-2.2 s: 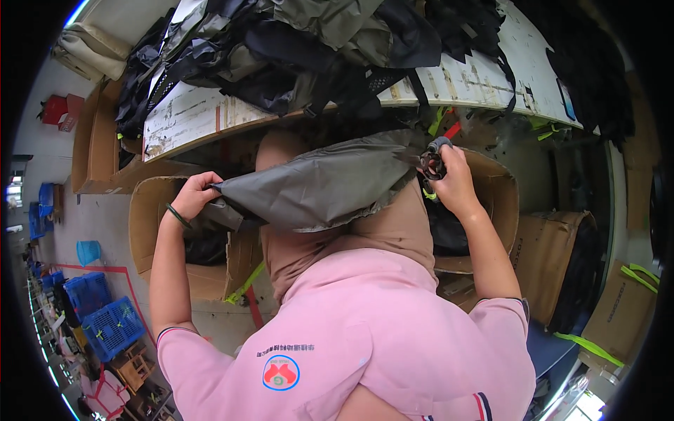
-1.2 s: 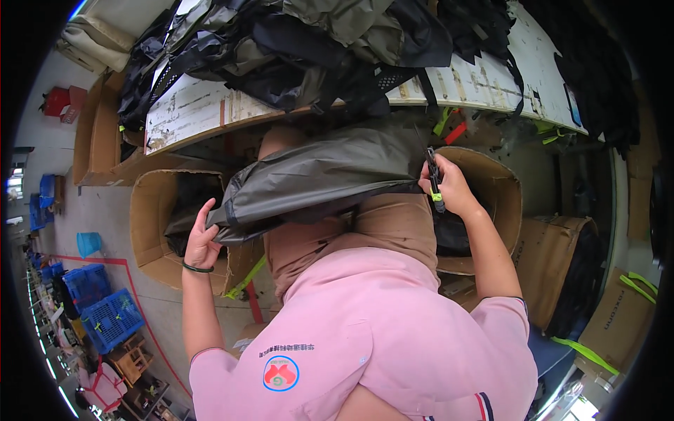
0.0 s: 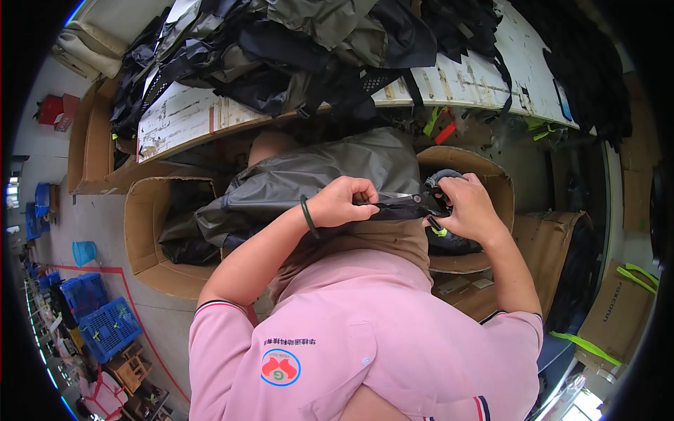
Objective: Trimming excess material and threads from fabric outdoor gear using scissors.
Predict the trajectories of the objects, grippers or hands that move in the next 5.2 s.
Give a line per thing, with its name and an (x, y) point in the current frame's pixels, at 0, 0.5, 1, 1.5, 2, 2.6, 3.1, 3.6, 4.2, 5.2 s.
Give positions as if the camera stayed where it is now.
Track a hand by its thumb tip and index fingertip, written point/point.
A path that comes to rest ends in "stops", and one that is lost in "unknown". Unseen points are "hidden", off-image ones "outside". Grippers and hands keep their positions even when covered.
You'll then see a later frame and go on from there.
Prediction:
black scissors with wrapped handles: (421, 199) (421, 205) (425, 209) (426, 209) (445, 197) (415, 171) (396, 173) (452, 121) (505, 201) (560, 214)
olive and black fabric bag: (311, 181) (308, 183) (309, 182) (309, 181) (283, 200) (177, 228) stops
olive and black fabric bag: hidden hidden hidden hidden hidden outside outside (284, 39) (365, 185) (405, 211)
right hand: (427, 224)/(445, 197) (430, 230)/(448, 206) (434, 229)/(452, 208) (432, 231)/(451, 209) (434, 215)/(455, 197) (408, 194)/(428, 178) (390, 198)/(408, 182) (399, 162)/(413, 135) (467, 214)/(480, 209) (526, 212)/(536, 206)

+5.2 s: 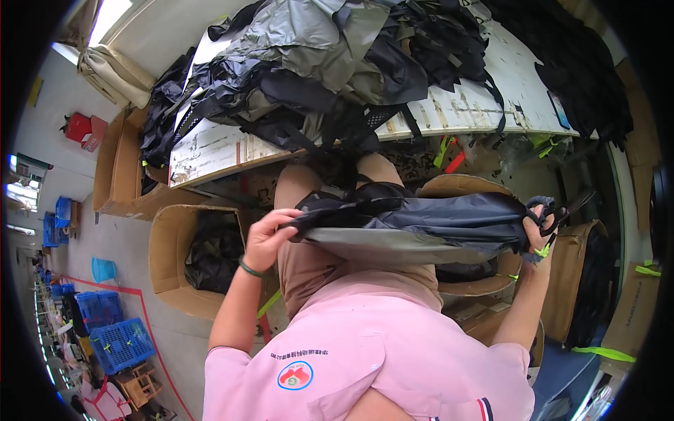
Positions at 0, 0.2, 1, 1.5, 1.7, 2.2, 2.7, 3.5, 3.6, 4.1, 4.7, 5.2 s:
black scissors with wrapped handles: (558, 216) (573, 207) (424, 185) (428, 218) (435, 208) (402, 176) (362, 196) (332, 208) (331, 209) (335, 210) (420, 199) (429, 245)
olive and black fabric bag: (405, 226) (347, 217) (341, 220) (339, 236) (339, 231) (337, 239) (326, 242) (322, 250) (322, 251) (325, 250) (332, 229) (332, 229)
left hand: (293, 232)/(293, 226) (179, 235)/(186, 227) (284, 179)/(279, 168) (267, 209)/(263, 204) (258, 217)/(254, 209) (263, 219)/(260, 213) (283, 220)/(280, 210) (294, 226)/(286, 220) (295, 228)/(287, 221) (298, 231)/(289, 223) (240, 345)/(252, 340) (284, 392)/(300, 410)
right hand: (525, 220)/(534, 214) (540, 208)/(550, 200) (418, 196)/(422, 180) (424, 230)/(429, 221) (424, 219)/(433, 213) (398, 194)/(401, 185) (371, 217)/(381, 192) (349, 230)/(358, 202) (348, 231)/(357, 203) (349, 230)/(362, 204) (405, 220)/(420, 208) (426, 254)/(429, 245)

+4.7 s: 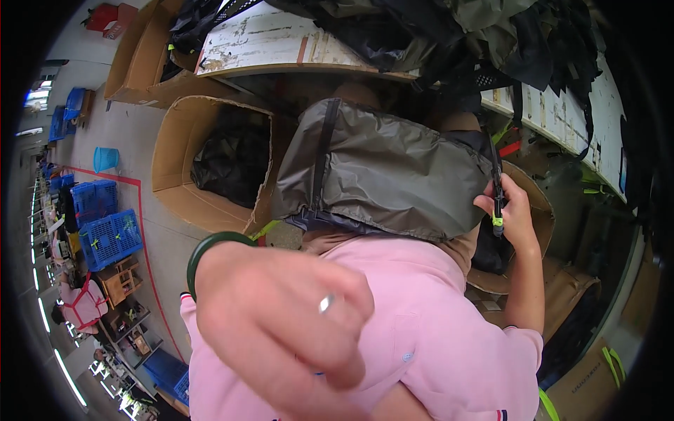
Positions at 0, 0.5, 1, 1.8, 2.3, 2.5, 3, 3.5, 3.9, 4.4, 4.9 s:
black scissors with wrapped handles: (497, 187) (477, 232) (500, 230) (490, 238) (484, 240) (502, 233) (504, 199) (488, 201) (478, 204) (499, 197) (516, 192)
olive and black fabric bag: (384, 174) (384, 174) (392, 179) (390, 172) (385, 171) (386, 168) (219, 166) stops
left hand: (304, 394)/(326, 391) outside (443, 269)/(457, 258) (444, 237)/(446, 231) (442, 236)/(445, 232) (424, 222)/(425, 219) (127, 160)/(124, 149) unknown
right hand: (473, 201)/(493, 195) (470, 239)/(477, 231) (475, 245)/(487, 237) (488, 264)/(516, 244) (485, 263)/(509, 248) (488, 252)/(513, 239) (490, 218)/(511, 210) (476, 220)/(493, 211) (465, 223)/(481, 214) (473, 204)/(483, 200) (502, 183)/(507, 187)

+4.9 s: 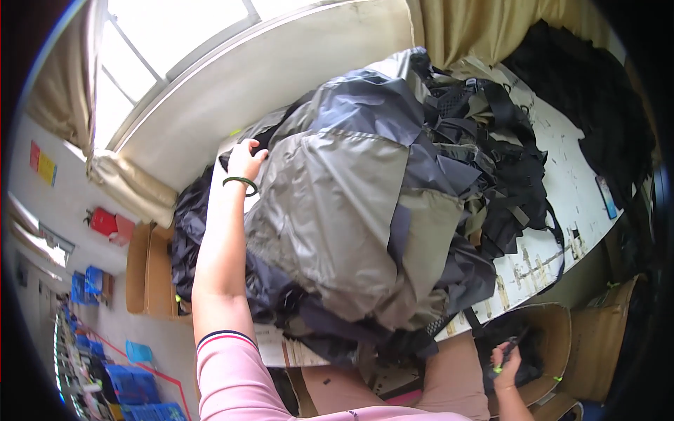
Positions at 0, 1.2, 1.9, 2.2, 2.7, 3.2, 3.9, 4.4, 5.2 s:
black scissors with wrapped handles: (510, 348) (526, 353) (514, 325) (487, 341) outside (511, 389) (464, 385) (472, 395) (478, 408)
olive and black fabric bag: (276, 126) (237, 123) (277, 271) (250, 313) outside (398, 418) (395, 411) outside (393, 419)
left hand: (265, 153)/(254, 144) (201, 157)/(201, 142) (264, 305)/(213, 284) (191, 329)/(186, 318) outside outside outside/(322, 418) (317, 412)/(310, 407) outside/(442, 416)
right hand: (495, 349)/(501, 350) (515, 354)/(519, 358) (490, 336)/(500, 330) (460, 352)/(472, 337) outside (502, 398)/(515, 389) (466, 389)/(467, 383) (465, 405)/(472, 396) outside/(502, 399)

